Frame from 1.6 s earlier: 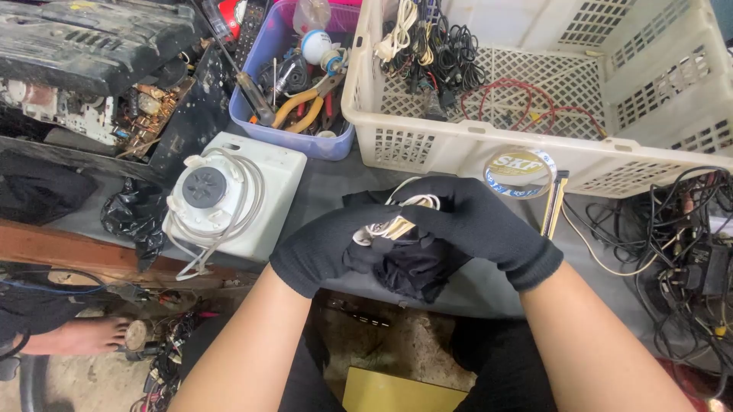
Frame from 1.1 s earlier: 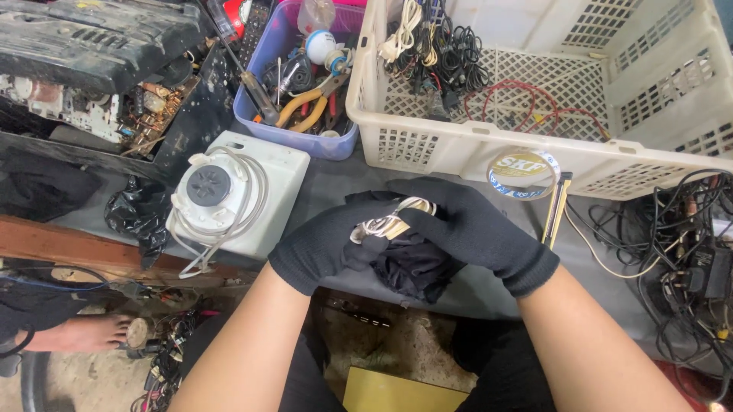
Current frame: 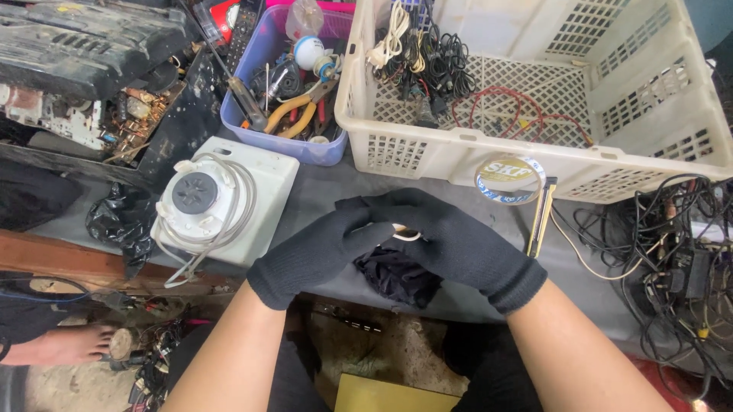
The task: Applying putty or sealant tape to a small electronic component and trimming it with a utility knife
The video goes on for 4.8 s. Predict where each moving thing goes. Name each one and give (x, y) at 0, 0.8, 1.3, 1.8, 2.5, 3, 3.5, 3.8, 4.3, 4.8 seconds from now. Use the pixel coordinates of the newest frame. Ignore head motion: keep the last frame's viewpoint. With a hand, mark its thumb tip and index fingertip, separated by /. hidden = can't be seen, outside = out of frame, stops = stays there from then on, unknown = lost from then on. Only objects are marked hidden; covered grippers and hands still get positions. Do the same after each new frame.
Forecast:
white cord bundle with yellowed adapter: (403, 232) (421, 219) (430, 216) (419, 194) (411, 193) (409, 186) stops
clear tape roll with blue and white core: (510, 180) (510, 180) (510, 180) (515, 190) (498, 196) (417, 211) stops
left hand: (389, 223)/(397, 208) (396, 221)/(405, 220) (426, 245)/(422, 224) (415, 209)/(411, 197) (413, 205)/(405, 193) (410, 193)/(405, 181) (425, 204)/(405, 178) (424, 201)/(408, 176) (419, 202)/(405, 184) (412, 193)/(402, 179)
right hand: (379, 237)/(367, 213) (404, 233)/(400, 207) (488, 199)/(507, 186) (543, 172)/(519, 183) (512, 193)/(484, 210) (429, 209)/(410, 232) (421, 210)/(409, 235) (422, 210)/(416, 241) (413, 213)/(408, 238) (420, 211)/(411, 238)

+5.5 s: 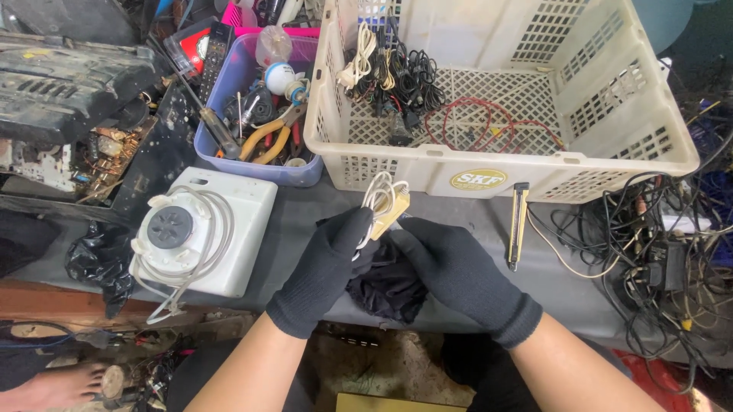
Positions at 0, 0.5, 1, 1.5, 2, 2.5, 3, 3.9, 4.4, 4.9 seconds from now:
white cord bundle with yellowed adapter: (383, 211) (387, 215) (385, 216) (393, 226) (404, 253) (419, 282) (424, 279) (412, 267) (410, 267) (383, 255)
clear tape roll with blue and white core: (396, 227) (401, 228) (406, 229) (431, 236) (383, 232) (384, 240) (394, 225) (404, 218) (401, 218) (395, 217)
left hand: (380, 207)/(362, 240) (388, 205)/(364, 245) (392, 210)/(378, 238) (403, 218)/(416, 222) (392, 259)/(391, 254) (414, 287)/(402, 278) (424, 276)/(413, 267) (414, 271)/(405, 243) (414, 272)/(404, 235) (428, 256)/(396, 221)
right hand: (389, 230)/(389, 227) (390, 224)/(385, 222) (395, 228)/(392, 229) (394, 233)/(395, 236) (409, 245)/(387, 239) (407, 276)/(390, 239) (397, 238)/(393, 239) (391, 227)/(391, 227) (390, 236)/(389, 237) (384, 243)/(382, 243)

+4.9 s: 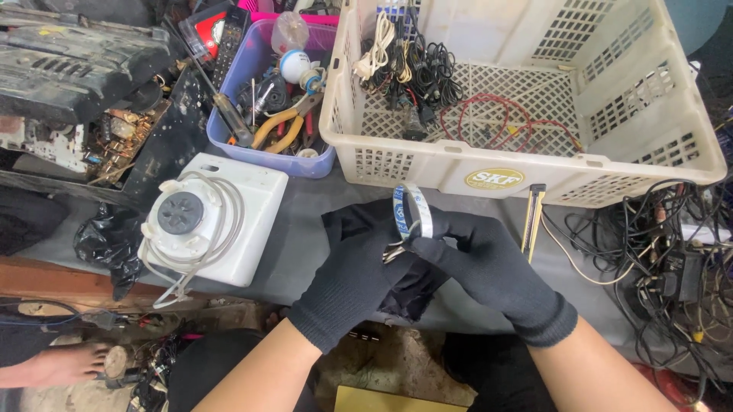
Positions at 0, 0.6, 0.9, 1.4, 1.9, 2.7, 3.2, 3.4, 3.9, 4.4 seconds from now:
white cord bundle with yellowed adapter: (396, 251) (396, 215) (390, 206) (389, 200) (385, 196) (405, 208) stops
clear tape roll with blue and white core: (412, 213) (404, 219) (406, 217) (401, 223) (404, 222) (416, 223) stops
left hand: (443, 255)/(409, 216) (405, 239)/(384, 211) (395, 232)/(376, 216) (388, 227)/(365, 215) (382, 220)/(366, 214) (392, 238)/(394, 213) (402, 239)/(382, 199) (406, 235)/(377, 195) (405, 244)/(375, 208) (403, 235)/(388, 199)
right hand: (400, 238)/(397, 238) (415, 250)/(414, 256) (423, 246)/(416, 235) (416, 251)/(414, 244) (413, 256)/(408, 239) (427, 227)/(413, 252) (421, 230)/(401, 248) (421, 228)/(404, 249) (421, 229)/(419, 256) (416, 231)/(410, 255)

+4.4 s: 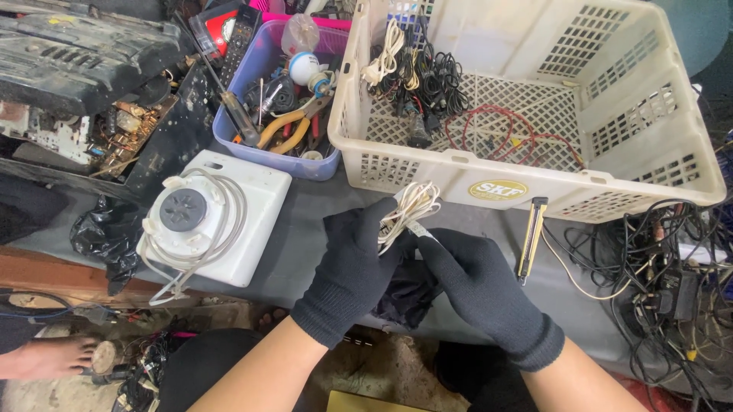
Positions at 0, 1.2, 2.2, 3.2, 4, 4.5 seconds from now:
left hand: (406, 242)/(393, 205) (394, 236)/(397, 204) (396, 222)/(397, 216) (405, 232)/(412, 228) (430, 249)/(405, 205) (421, 222)/(417, 212)
right hand: (421, 239)/(413, 263) (422, 239)/(425, 274) (415, 240)/(426, 275) (417, 229)/(412, 250) (403, 236)/(401, 236) (413, 240)/(424, 233)

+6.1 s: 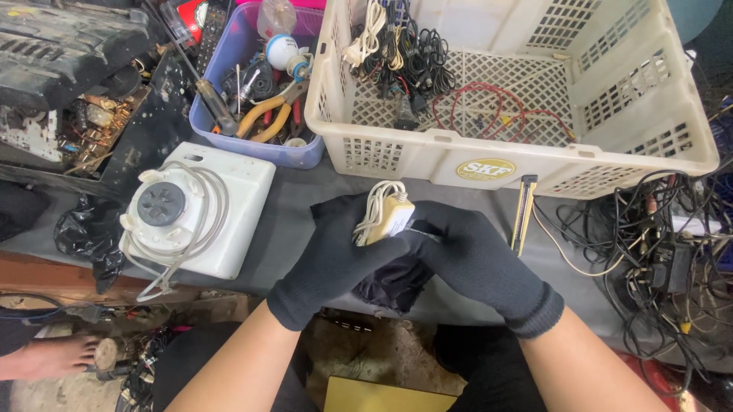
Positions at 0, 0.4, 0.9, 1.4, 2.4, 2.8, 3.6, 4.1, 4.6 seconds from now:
clear tape roll with blue and white core: (424, 235) (420, 224) (426, 216) (416, 221) (423, 229) (418, 232) (423, 223) (429, 218) (432, 211)
left hand: (415, 232)/(404, 200) (404, 214)/(386, 183) (406, 227)/(395, 171) (402, 213)/(387, 182) (396, 213)/(400, 202) (386, 213)/(388, 186) (393, 221)/(361, 168) (394, 221)/(372, 166) (396, 226)/(379, 170)
right hand: (397, 228)/(398, 225) (391, 218)/(393, 220) (402, 213)/(404, 204) (388, 218)/(394, 205) (404, 218)/(397, 214) (391, 222)/(392, 212) (397, 233)/(399, 218) (404, 230)/(407, 218) (416, 231)/(415, 217)

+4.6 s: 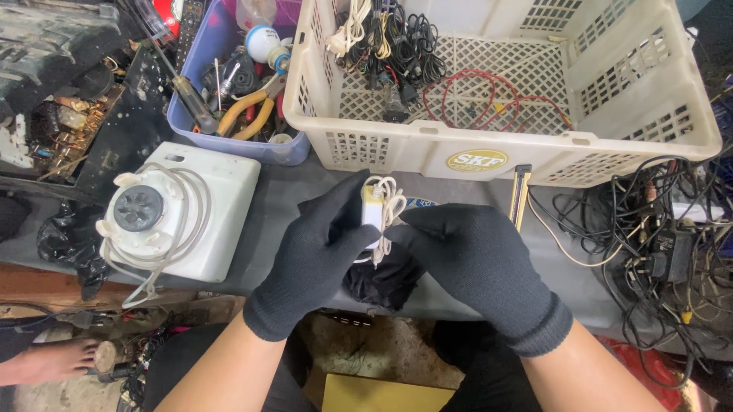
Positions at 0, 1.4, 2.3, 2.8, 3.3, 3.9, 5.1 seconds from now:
white cord bundle with yellowed adapter: (379, 215) (370, 201) (380, 214) (378, 217) (380, 228) (366, 225) (362, 226)
clear tape roll with blue and white core: (418, 207) (405, 189) (417, 210) (418, 214) (412, 220) (404, 227) hidden
left hand: (380, 224)/(362, 165) (372, 198)/(365, 174) (379, 186)/(388, 199) (376, 190)/(384, 202) (367, 228)/(387, 203) (375, 220)/(375, 189) (349, 199)/(376, 183)
right hand: (401, 229)/(400, 213) (388, 202)/(382, 194) (396, 213)/(386, 200) (400, 222)/(388, 206) (397, 229)/(394, 232) (383, 233)/(378, 225) (381, 227)/(382, 226)

